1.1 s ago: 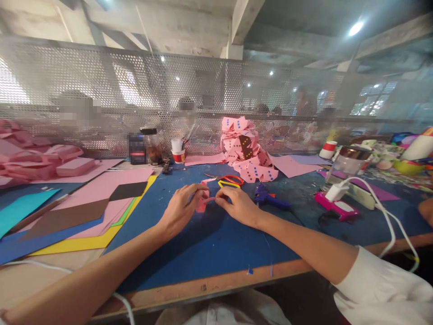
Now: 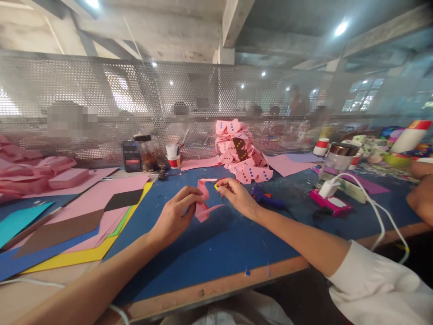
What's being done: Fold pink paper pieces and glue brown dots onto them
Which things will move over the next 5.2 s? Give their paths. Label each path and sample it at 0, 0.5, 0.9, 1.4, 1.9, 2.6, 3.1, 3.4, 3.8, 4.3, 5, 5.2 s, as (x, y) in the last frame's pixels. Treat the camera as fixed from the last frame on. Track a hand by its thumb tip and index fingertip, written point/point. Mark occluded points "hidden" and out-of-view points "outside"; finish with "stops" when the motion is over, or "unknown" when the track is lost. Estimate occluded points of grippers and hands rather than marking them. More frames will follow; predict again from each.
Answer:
notched pink paper cutout: (203, 202) (209, 208) (216, 218) (214, 231) (214, 233) (210, 236) (208, 237) stops
left hand: (195, 201)/(205, 203) (200, 210)/(213, 212) (203, 211)/(216, 209) (213, 196)/(212, 195) (210, 200)/(211, 202) (208, 200)/(210, 202) (207, 203)/(209, 205) (208, 203)/(209, 205) (209, 203)/(210, 205) stops
right hand: (219, 188)/(217, 186) (219, 188)/(217, 187) (219, 188)/(218, 189) (214, 195)/(213, 194) (213, 196)/(212, 195) (215, 194)/(213, 197) (210, 201)/(212, 200) (213, 202)/(213, 203) (214, 202)/(214, 205) (211, 199)/(211, 200) (211, 204)/(209, 202) (211, 205)/(209, 202)

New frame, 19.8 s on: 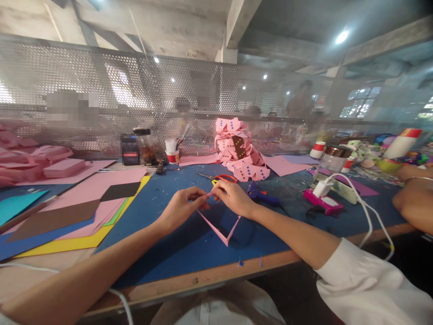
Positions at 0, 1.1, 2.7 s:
notched pink paper cutout: (213, 226) (202, 209) (184, 166)
left hand: (210, 197)/(210, 201) (202, 187)/(198, 191) (174, 169)/(176, 167)
right hand: (211, 190)/(214, 196) (210, 196)/(211, 197) (222, 177)/(219, 167)

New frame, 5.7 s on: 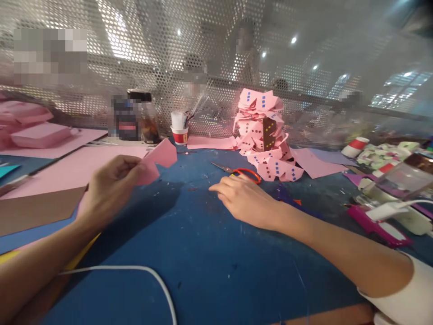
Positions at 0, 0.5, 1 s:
right hand: (221, 195)/(211, 192) (207, 194)/(200, 193) (214, 190)/(210, 193)

